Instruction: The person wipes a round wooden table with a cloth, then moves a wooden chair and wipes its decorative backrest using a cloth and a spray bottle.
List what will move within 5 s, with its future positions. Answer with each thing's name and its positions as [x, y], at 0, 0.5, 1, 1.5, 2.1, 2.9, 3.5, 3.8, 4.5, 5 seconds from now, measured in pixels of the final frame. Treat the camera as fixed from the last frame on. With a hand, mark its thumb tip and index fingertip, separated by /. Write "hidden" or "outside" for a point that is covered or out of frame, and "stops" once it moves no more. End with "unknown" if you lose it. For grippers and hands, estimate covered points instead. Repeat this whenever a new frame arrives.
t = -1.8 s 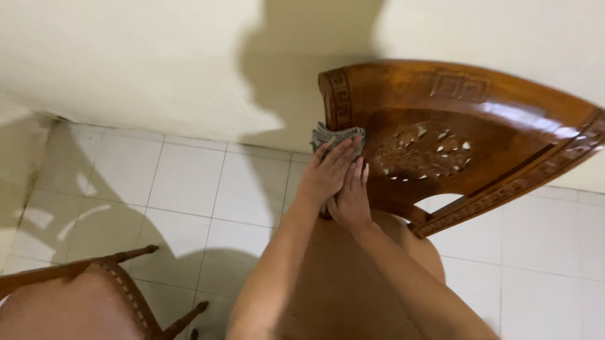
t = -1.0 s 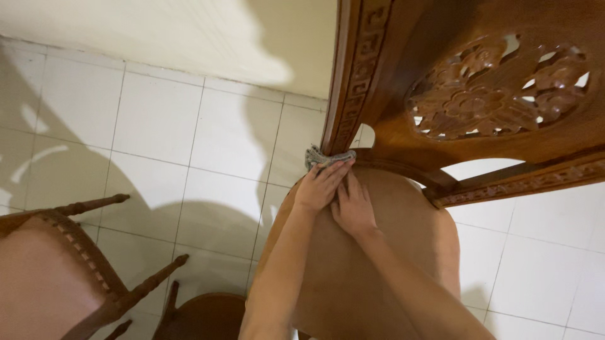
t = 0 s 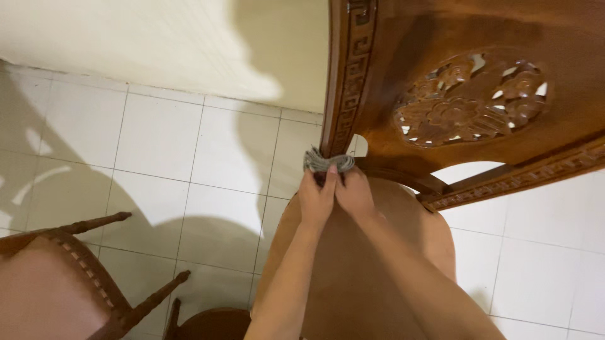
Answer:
grey cloth with green stripes: [328, 162] [332, 125] [317, 76] [315, 110] [337, 181] [346, 176] [424, 187] [415, 186] [326, 181] [329, 272]
left hand: [335, 169]/[326, 169] [335, 147]/[332, 146] [324, 99]/[316, 81] [329, 121]/[280, 95] [327, 192]/[320, 182] [338, 174]/[340, 175] [418, 183]/[413, 190] [404, 182]/[409, 187] [314, 187]/[322, 183] [307, 276]/[309, 267]
right hand: [335, 173]/[338, 171] [345, 145]/[344, 142] [329, 90]/[331, 71] [336, 149]/[323, 118] [350, 192]/[364, 170] [360, 180]/[365, 171] [440, 198]/[443, 201] [431, 198]/[434, 199] [343, 187]/[348, 180] [359, 295]/[352, 290]

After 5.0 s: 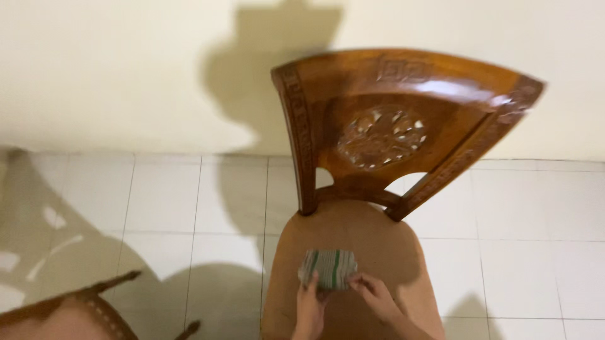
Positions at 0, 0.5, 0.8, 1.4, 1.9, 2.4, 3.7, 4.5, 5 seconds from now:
grey cloth with green stripes: [328, 268] [359, 316] [385, 336] outside outside outside [318, 277] [296, 126] [303, 175]
left hand: [309, 271]/[312, 267] [343, 293]/[335, 287] [376, 313]/[370, 300] outside outside outside [308, 293]/[313, 277] [315, 149]/[296, 128] [320, 205]/[307, 181]
right hand: [354, 286]/[348, 283] outside outside/[411, 324] outside outside outside [336, 280]/[339, 252] [310, 180]/[320, 141] [322, 205]/[324, 179]

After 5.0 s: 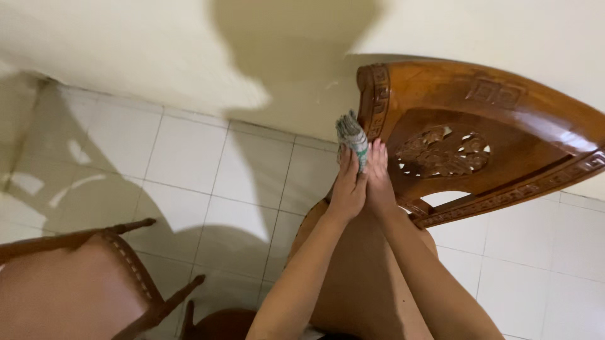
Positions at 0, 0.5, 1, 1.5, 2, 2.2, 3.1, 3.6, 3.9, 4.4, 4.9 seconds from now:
grey cloth with green stripes: [353, 138] [327, 171] [324, 167] [325, 172] [347, 137] [355, 109] [347, 165] [383, 323] [402, 324] outside outside
left hand: [365, 170]/[355, 145] [334, 190]/[329, 178] [324, 178]/[332, 181] [328, 178]/[329, 173] [345, 147]/[343, 137] [353, 122]/[347, 112] [342, 181]/[336, 172] [348, 299]/[351, 288] [367, 301]/[352, 290] [384, 301]/[384, 294] outside
right hand: [362, 171]/[371, 145] [346, 207]/[355, 179] [335, 208]/[351, 179] [331, 206]/[351, 175] [361, 167]/[368, 135] [359, 154]/[372, 114] [349, 229]/[358, 193] [372, 312]/[379, 269] [390, 297]/[380, 287] [427, 317]/[415, 295] outside

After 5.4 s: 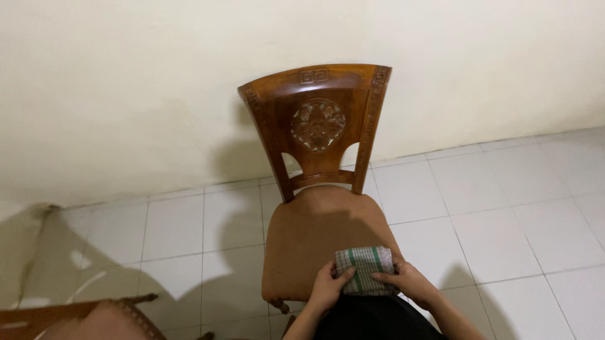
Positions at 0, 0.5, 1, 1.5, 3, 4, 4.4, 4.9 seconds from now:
grey cloth with green stripes: [365, 270] [334, 303] outside outside outside stops
left hand: [352, 269]/[349, 261] [329, 312]/[322, 302] outside outside [274, 325]/[273, 318] [300, 277]/[304, 274] [303, 278]/[307, 276] [297, 281]/[300, 277]
right hand: [375, 277]/[377, 268] [348, 293]/[349, 281] outside outside [324, 303]/[321, 293] [345, 292]/[346, 281] [351, 302]/[353, 290] [351, 292]/[351, 280]

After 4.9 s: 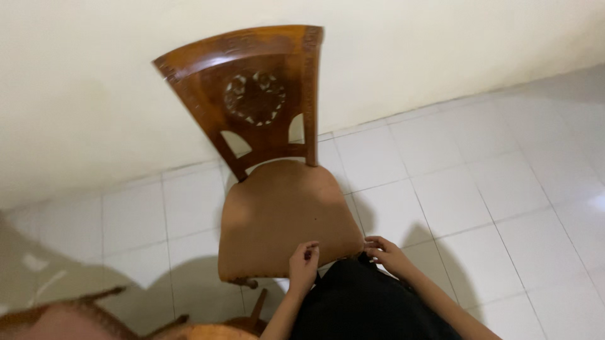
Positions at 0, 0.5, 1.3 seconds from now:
left hand: [316, 248]/[318, 245] [307, 317]/[304, 311] outside
right hand: [369, 250]/[365, 240] [348, 272]/[338, 265] outside

